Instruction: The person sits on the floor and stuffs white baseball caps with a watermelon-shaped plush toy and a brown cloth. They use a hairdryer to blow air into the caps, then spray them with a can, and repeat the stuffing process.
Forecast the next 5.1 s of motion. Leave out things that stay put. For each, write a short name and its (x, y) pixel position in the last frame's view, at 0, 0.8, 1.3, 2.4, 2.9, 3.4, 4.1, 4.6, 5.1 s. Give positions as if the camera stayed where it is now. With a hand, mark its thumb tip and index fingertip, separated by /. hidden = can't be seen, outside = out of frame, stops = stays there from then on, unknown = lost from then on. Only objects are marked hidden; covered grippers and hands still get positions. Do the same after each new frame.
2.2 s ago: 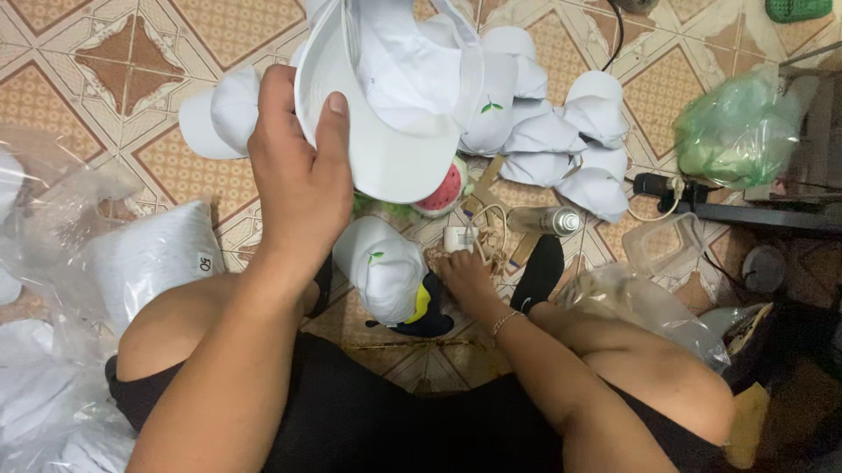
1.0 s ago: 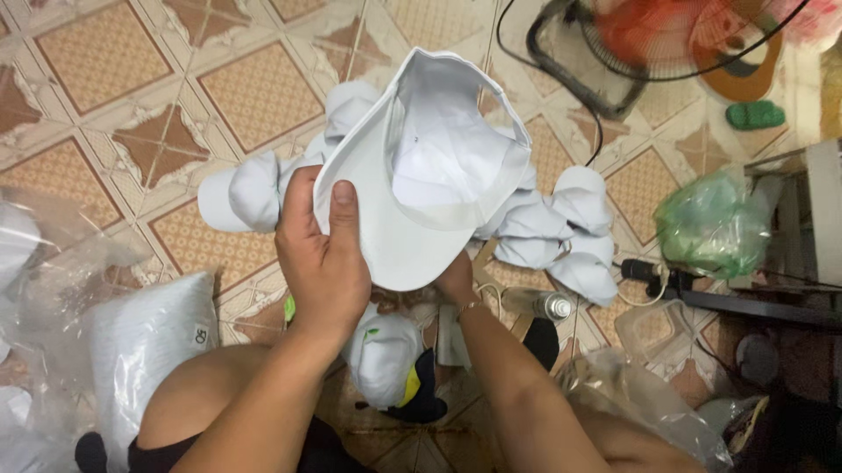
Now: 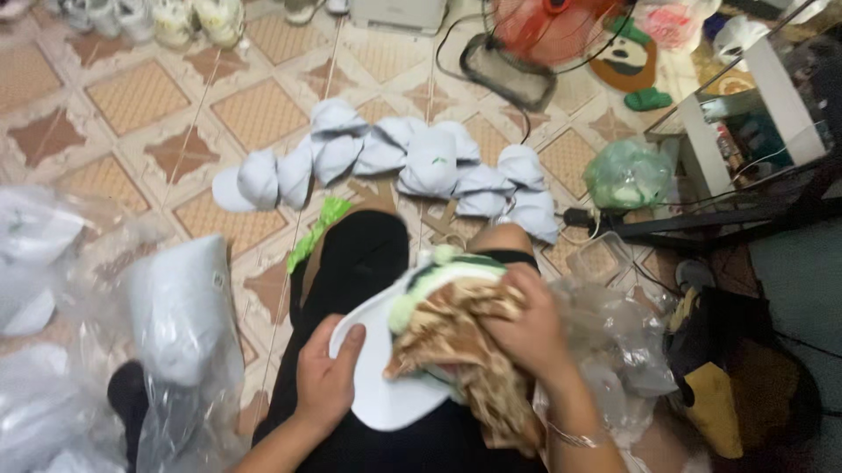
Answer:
white baseball cap with green sprout logo: (388, 361) (346, 360) (349, 351) (337, 350) (335, 349) (342, 343) (253, 157) (252, 147) (299, 157)
watermelon plush toy: (447, 292) (358, 316) (357, 313) (355, 315) (347, 306) (359, 302) (273, 112) (230, 27) (293, 69)
brown patterned cloth: (467, 355) (453, 371) (400, 357) (360, 317) (382, 363) (360, 328) (266, 141) (267, 132) (313, 155)
green patterned cloth: (316, 233) (316, 233) (316, 233) (316, 233) (316, 233) (316, 233) (316, 233) (362, 185) (420, 124)
left hand: (359, 328)/(362, 336) (335, 350)/(337, 319) (337, 349)/(338, 326) (336, 371)/(330, 304) (342, 362)/(318, 311) (344, 399)/(334, 318) (256, 162)/(258, 158) (251, 149)/(253, 148) (287, 156)/(287, 149)
right hand: (473, 309)/(498, 287) (370, 371)/(355, 338) (415, 385)/(421, 355) (372, 382)/(351, 344) (416, 412)/(406, 369) (365, 358)/(361, 349) (387, 228)/(389, 223) (303, 234)/(304, 222) (459, 137)/(472, 130)

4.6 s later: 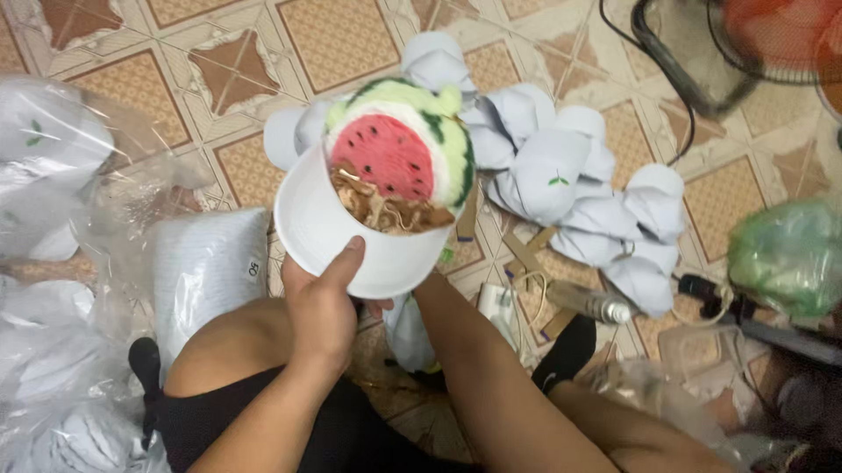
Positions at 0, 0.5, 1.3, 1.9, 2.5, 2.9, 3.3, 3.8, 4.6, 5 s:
white baseball cap with green sprout logo: (358, 230) (431, 303) outside outside outside outside outside outside outside outside
watermelon plush toy: (399, 147) (501, 246) hidden hidden outside outside outside outside outside outside
brown patterned cloth: (385, 210) (453, 301) outside outside outside outside hidden hidden hidden hidden
green patterned cloth: (476, 309) (677, 335) outside outside outside outside outside outside outside outside
left hand: (356, 240)/(358, 226) (415, 312)/(413, 272) outside outside outside outside outside outside outside outside
right hand: (380, 243)/(385, 226) (690, 295)/(706, 273) outside outside outside outside outside outside outside outside

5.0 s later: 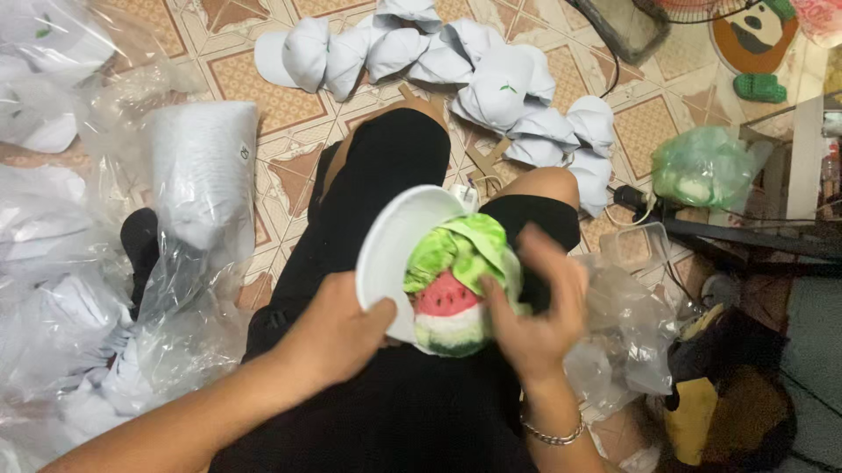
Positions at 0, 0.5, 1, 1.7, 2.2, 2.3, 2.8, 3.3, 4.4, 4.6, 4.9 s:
white baseball cap with green sprout logo: (408, 256) (409, 257) (414, 262) (468, 297) (445, 305) (446, 316) (478, 227) (499, 168) (420, 32) (433, 38) (446, 172)
watermelon plush toy: (454, 309) (488, 280) (494, 280) hidden hidden hidden (443, 305) (461, 260) (478, 34) (490, 39) (532, 160)
green patterned cloth: (457, 252) (443, 258) (454, 252) hidden hidden hidden (469, 250) (485, 200) (440, 21) (452, 23) (477, 147)
yellow and dark gray cloth: hidden hidden hidden hidden hidden hidden hidden hidden (434, 236) (465, 194) (734, 223)
left hand: (390, 304)/(406, 315) (398, 298)/(407, 314) (388, 322)/(386, 331) (422, 360)/(417, 339) (422, 288)/(398, 200) (430, 288)/(400, 206) (422, 246)/(417, 205) (434, 193)/(440, 186) outside/(401, 3) (415, 3)/(414, 6) (427, 143)/(426, 137)
right hand: (492, 266)/(524, 246) (421, 336)/(426, 321) (410, 318)/(409, 319) (493, 306)/(556, 278) (496, 281)/(491, 242) (486, 284)/(474, 252) (490, 275)/(498, 264) (520, 224)/(515, 219) (436, 211)/(438, 222) (498, 183)/(485, 203) (771, 273)/(741, 214)

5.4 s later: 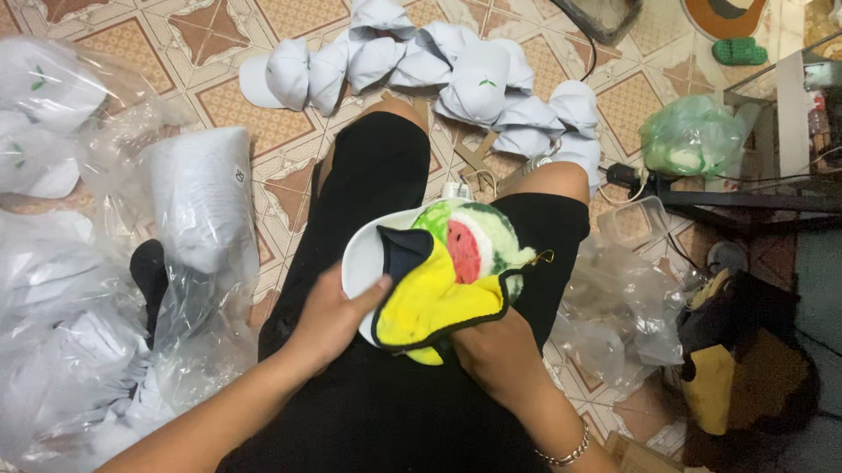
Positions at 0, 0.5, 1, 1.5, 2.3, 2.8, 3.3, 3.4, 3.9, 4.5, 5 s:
white baseball cap with green sprout logo: (375, 269) (386, 284) (384, 284) (392, 286) (393, 293) (414, 268) (435, 290) (439, 290) (457, 289) (499, 201) (464, 205)
green patterned cloth: (434, 219) (437, 220) (433, 212) (424, 251) (426, 261) (456, 252) hidden hidden hidden hidden hidden
yellow and dark gray cloth: (432, 296) (426, 281) (427, 273) (422, 290) (421, 300) (441, 298) (358, 300) (365, 300) (381, 280) (422, 157) (393, 167)
left hand: (385, 277)/(388, 267) (386, 316)/(386, 330) (389, 308)/(387, 329) (388, 321)/(388, 335) (390, 332)/(391, 346) (402, 332)/(395, 326) (400, 345)/(415, 289) (403, 310)/(377, 229) (423, 269)/(412, 226) (421, 197)/(452, 175) (413, 219)/(446, 180)
right hand: (454, 336)/(444, 318) (429, 315)/(431, 319) (429, 344)/(405, 311) (424, 320)/(424, 321) (429, 328)/(426, 332) (430, 333)/(430, 326) (456, 291)/(495, 239) (460, 289)/(489, 250) (468, 288)/(487, 270) (548, 178)/(559, 175) (482, 209)/(522, 197)

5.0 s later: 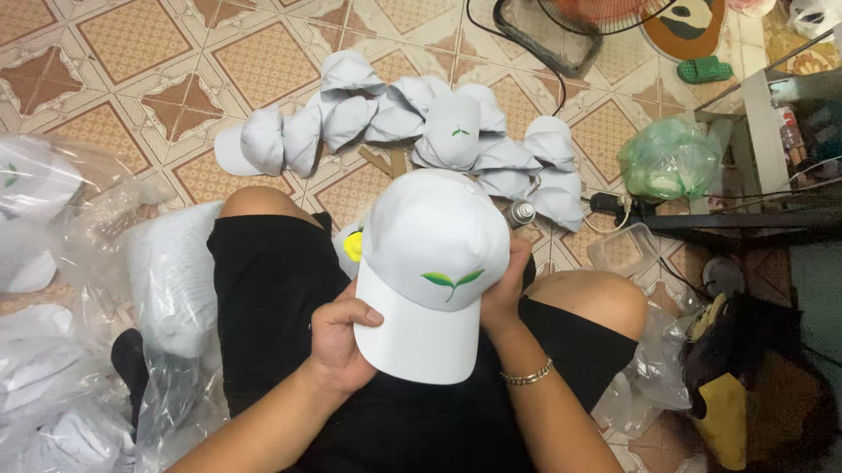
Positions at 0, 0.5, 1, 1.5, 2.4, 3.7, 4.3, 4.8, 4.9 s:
white baseball cap with green sprout logo: (432, 273) (417, 163) (380, 111) (358, 59) (386, 82) (386, 71) (386, 77) stops
watermelon plush toy: hidden hidden hidden (291, 28) (340, 70) (337, 59) stops
yellow and dark gray cloth: (353, 246) (341, 156) (316, 117) (299, 45) (362, 83) stops
white hairdryer-style handheld steamer: hidden hidden (438, 259) (426, 226) (468, 122) (460, 127) (472, 118) (466, 126) (474, 119)
left hand: (373, 314)/(408, 254) (377, 216)/(392, 170) (357, 140)/(365, 124) (359, 124)/(351, 76) (403, 154)/(387, 105) (395, 142)/(387, 113) stops
right hand: (455, 266)/(494, 250) (445, 185)/(493, 143) (435, 277)/(439, 273) (449, 237)/(446, 243) (443, 164)/(454, 157) (446, 163)/(453, 159) (447, 159)/(453, 156) (450, 158)/(454, 155) (455, 156)/(458, 158)

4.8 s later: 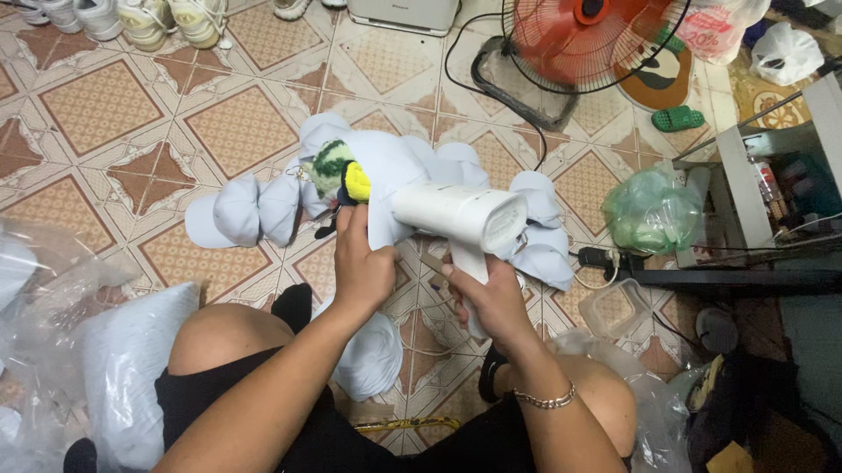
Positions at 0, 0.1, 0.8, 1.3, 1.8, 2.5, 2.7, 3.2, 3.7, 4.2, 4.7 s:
white baseball cap with green sprout logo: (384, 181) (383, 184) (383, 187) (389, 198) (393, 198) (391, 192) (393, 196) (394, 197) (390, 191) (407, 210) (405, 215)
yellow and dark gray cloth: (355, 181) (354, 180) (348, 180) (350, 185) (354, 182) (350, 180) (356, 179) (356, 182) (350, 178) (343, 191) (342, 195)
white hairdryer-style handheld steamer: (463, 223) (470, 215) (473, 219) (489, 208) (493, 205) (491, 219) (499, 207) (500, 201) (486, 222) (537, 203) (515, 213)
left hand: (390, 246)/(380, 212) (391, 248)/(378, 213) (390, 249)/(376, 216) (389, 251)/(378, 218) (389, 256)/(381, 217) (389, 256)/(379, 217) (391, 260)/(381, 211) (391, 259)/(382, 209) (386, 256)/(378, 215) (362, 234)/(383, 207) (366, 242)/(386, 210)
right hand: (449, 263)/(453, 256) (454, 260)/(456, 257) (460, 260)/(461, 259) (469, 251)/(470, 255) (478, 250)/(481, 251) (475, 265)/(478, 264) (485, 252)/(484, 251) (481, 252)/(486, 255) (477, 264)/(477, 257) (519, 248)/(512, 245) (502, 257)/(500, 251)

